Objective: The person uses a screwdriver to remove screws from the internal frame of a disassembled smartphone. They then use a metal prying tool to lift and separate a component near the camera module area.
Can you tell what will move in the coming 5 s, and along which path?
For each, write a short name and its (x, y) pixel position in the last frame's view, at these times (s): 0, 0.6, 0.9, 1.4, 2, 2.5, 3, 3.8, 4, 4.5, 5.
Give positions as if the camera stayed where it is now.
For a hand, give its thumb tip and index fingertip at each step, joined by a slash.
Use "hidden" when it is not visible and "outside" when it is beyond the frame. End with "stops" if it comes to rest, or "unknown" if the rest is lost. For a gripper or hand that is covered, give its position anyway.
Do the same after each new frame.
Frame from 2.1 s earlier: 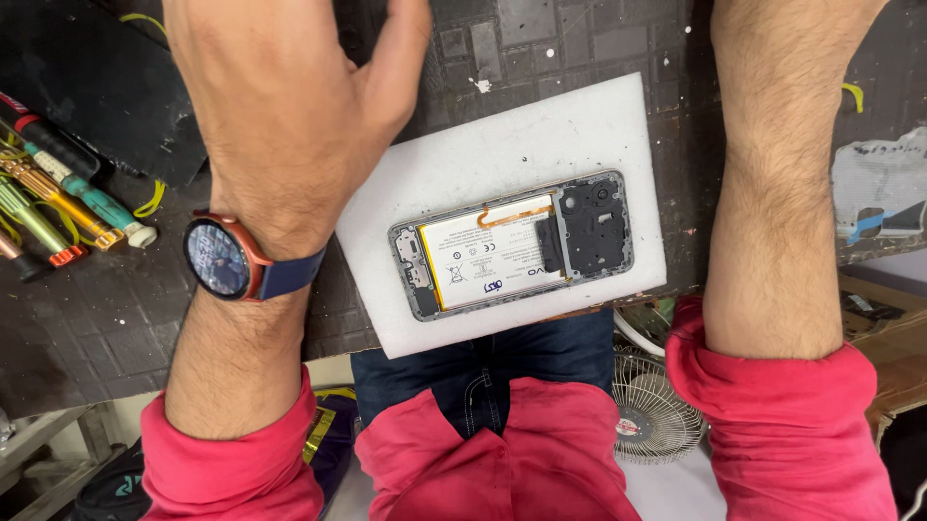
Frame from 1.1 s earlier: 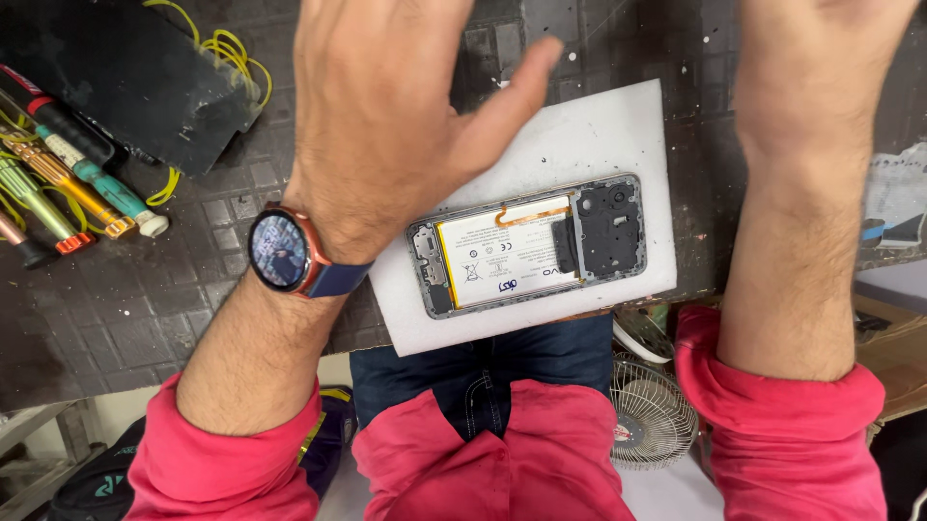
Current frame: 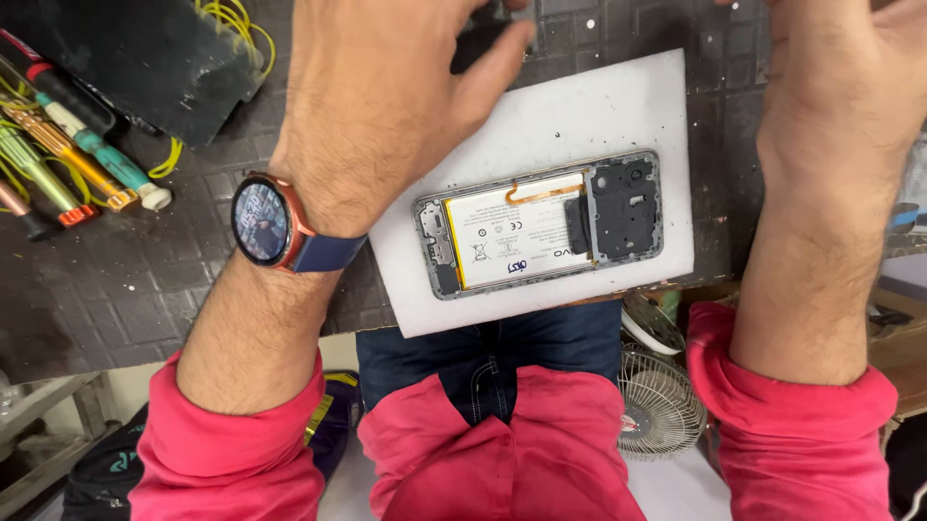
metal tweezers: hidden (783, 192) (777, 195) (754, 188) (750, 187) (756, 191) (754, 188) (792, 185) (799, 184) (812, 193) (804, 191)
right hand: outside/(759, 5) (732, 181)/(746, 188) (717, 180)/(734, 189) (698, 175)/(712, 177) (695, 174)/(709, 180) (694, 177)/(712, 179) (699, 175)/(715, 182) (757, 172)/(761, 182) (761, 170)/(764, 179) (763, 172)/(767, 186) (764, 178)/(769, 188)

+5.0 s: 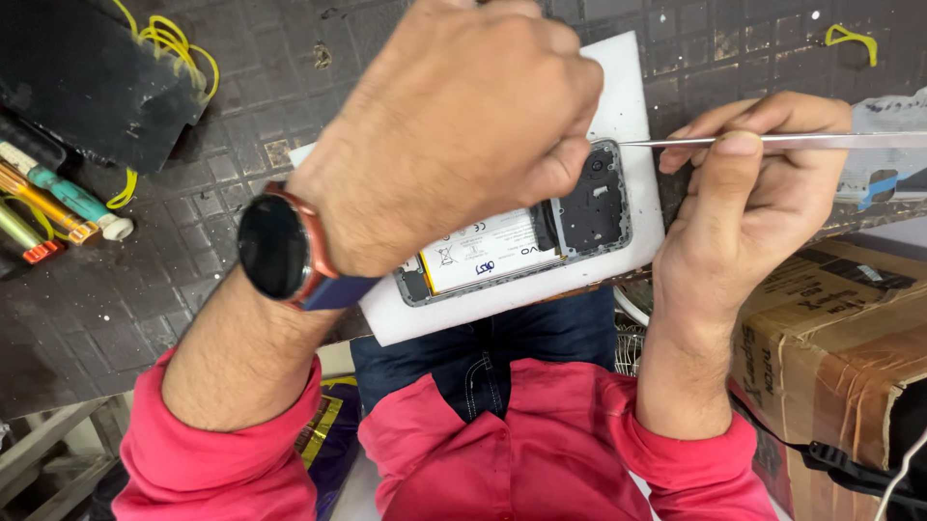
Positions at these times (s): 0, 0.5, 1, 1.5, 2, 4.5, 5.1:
metal tweezers: (782, 140) (788, 140) (785, 141) (776, 138) (779, 139) (722, 147) (710, 149)
left hand: (573, 132)/(549, 119) (560, 119)/(528, 107) (557, 150)/(543, 138) (533, 139)/(531, 149) (567, 127)/(548, 130) (432, 87)/(371, 17) (509, 172)/(521, 151)
right hand: (736, 130)/(744, 141) (737, 132)/(743, 138) (733, 128)/(742, 139) (730, 131)/(742, 140) (731, 132)/(744, 138) (652, 138)/(684, 138) (645, 144)/(679, 143)

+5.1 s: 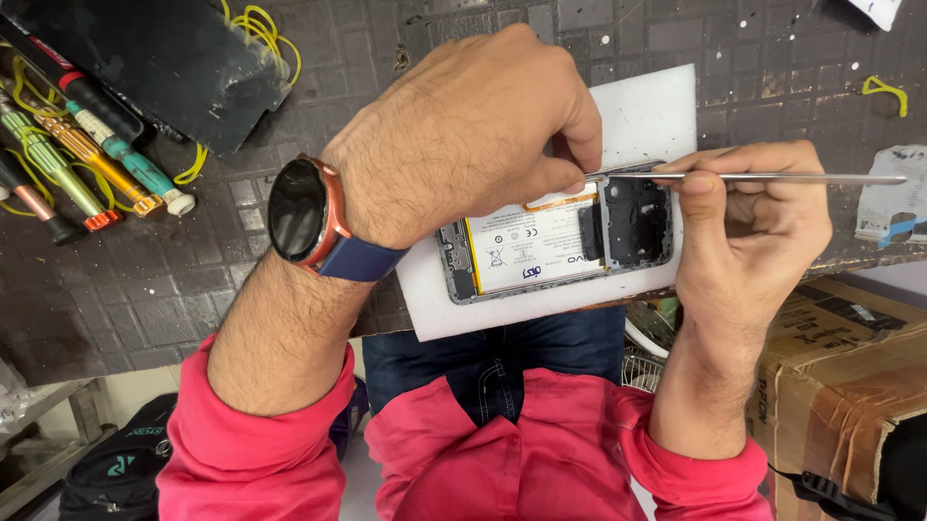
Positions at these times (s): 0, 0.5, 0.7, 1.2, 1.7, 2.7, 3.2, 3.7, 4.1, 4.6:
metal tweezers: (750, 177) (732, 190) (750, 183) (742, 187) (751, 184) (780, 178) (788, 176) (782, 178) (757, 176) (748, 177)
left hand: (568, 179)/(580, 161) (569, 177)/(579, 163) (569, 178)/(580, 164) (569, 178)/(581, 164) (570, 181)/(582, 163) (601, 174)/(577, 166) (607, 156)/(592, 163) (610, 146)/(593, 134) (598, 155)/(572, 140) (572, 149)/(556, 156)
right hand: (692, 167)/(721, 170) (669, 175)/(695, 184) (687, 171)/(714, 181) (679, 171)/(702, 183) (687, 169)/(713, 179) (725, 157)/(746, 175) (727, 155)/(746, 173) (723, 157)/(746, 173) (688, 162)/(720, 171) (682, 163)/(707, 174)

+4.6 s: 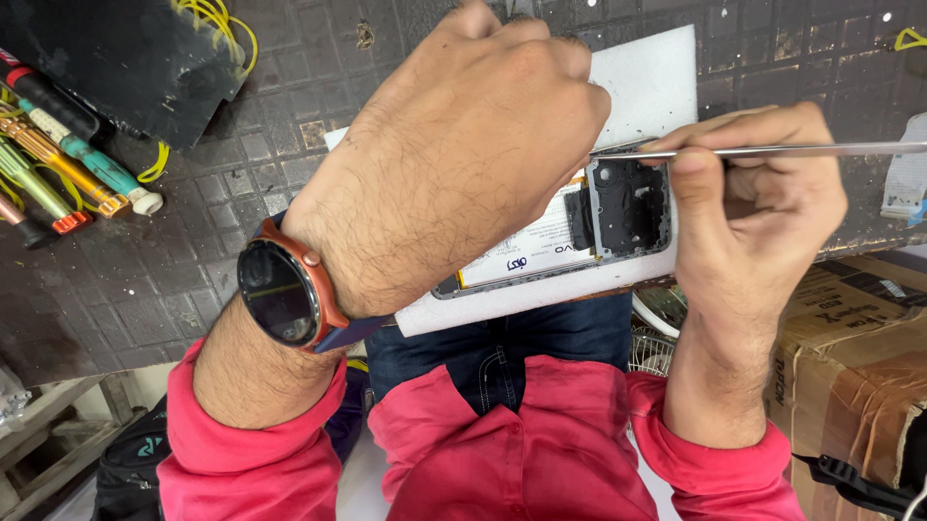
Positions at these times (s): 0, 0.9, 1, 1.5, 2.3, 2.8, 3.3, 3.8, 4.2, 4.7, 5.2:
metal tweezers: (760, 151) (759, 147) (759, 147) (789, 147) (799, 147) (763, 150) (760, 149) (759, 149) (758, 151) (780, 143) (798, 146)
left hand: (555, 128)/(539, 137) (561, 127)/(544, 134) (564, 129)/(546, 135) (573, 139)/(569, 143) (595, 137)/(579, 132) (595, 124)/(571, 92) (589, 136)/(560, 129) (586, 137)/(558, 134) (585, 134)/(560, 131) (596, 147)/(568, 139) (600, 150)/(587, 147)
right hand: (683, 138)/(713, 148) (688, 135)/(718, 147) (689, 137)/(718, 149) (727, 142)/(752, 149) (733, 134)/(758, 148) (696, 137)/(729, 145) (687, 140)/(721, 152) (687, 141)/(719, 152) (687, 142)/(719, 154) (732, 136)/(759, 147) (738, 131)/(767, 146)

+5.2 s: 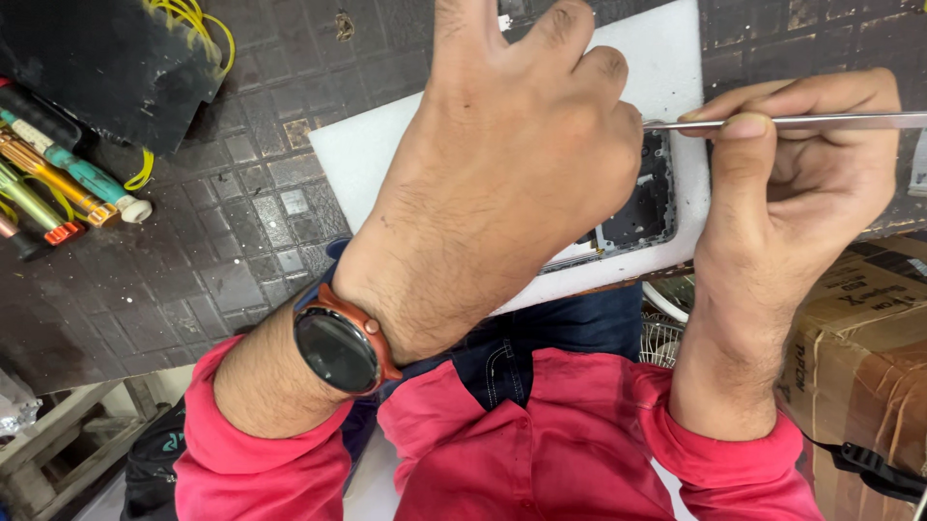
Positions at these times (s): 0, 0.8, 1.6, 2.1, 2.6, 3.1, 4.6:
metal tweezers: (801, 122) (805, 122) (765, 131) (765, 127) (757, 126) (754, 125) (772, 132)
left hand: (582, 138)/(569, 136) (553, 143)/(541, 131) (577, 135)/(541, 110) (581, 138)/(555, 111) (572, 148)/(547, 117) (568, 139)/(547, 103) (469, 109)/(465, 113)
right hand: (735, 109)/(768, 123) (736, 109)/(767, 122) (700, 115)/(736, 126) (695, 117)/(730, 128) (693, 117)/(731, 125) (691, 114)/(733, 124) (728, 118)/(750, 128)

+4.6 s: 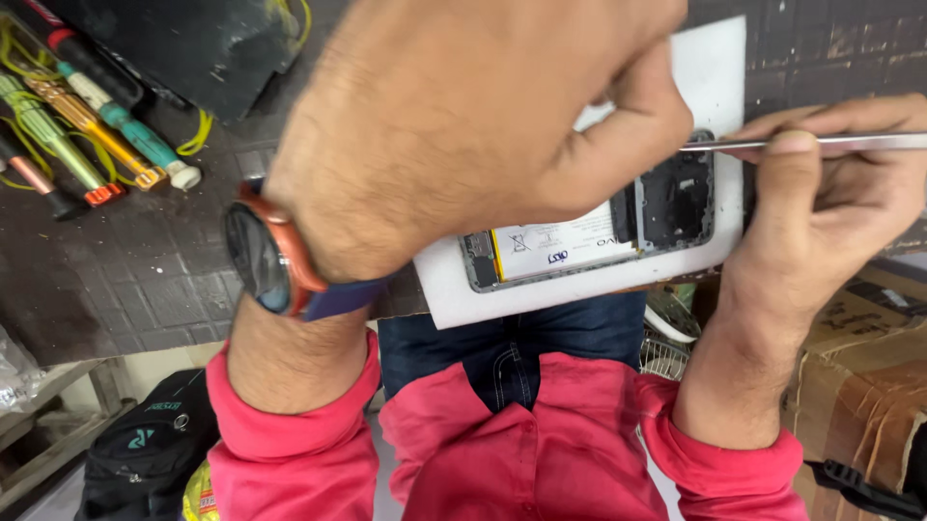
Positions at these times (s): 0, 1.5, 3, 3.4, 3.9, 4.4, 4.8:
metal tweezers: (829, 142) (866, 151) (811, 321) (772, 313) (755, 309) stops
left hand: (607, 71)/(593, 78) (664, 122)/(650, 98) (723, 152)/(746, 125) (697, 172)/(716, 151) (717, 176)/(718, 156) (714, 175)/(714, 155) (723, 176)/(715, 157)
right hand: (789, 126)/(806, 137) (845, 138)/(854, 140) (767, 269)/(809, 276) (738, 259)/(779, 271) (721, 256)/(763, 273) (732, 259)/(765, 277) (725, 254)/(762, 272)

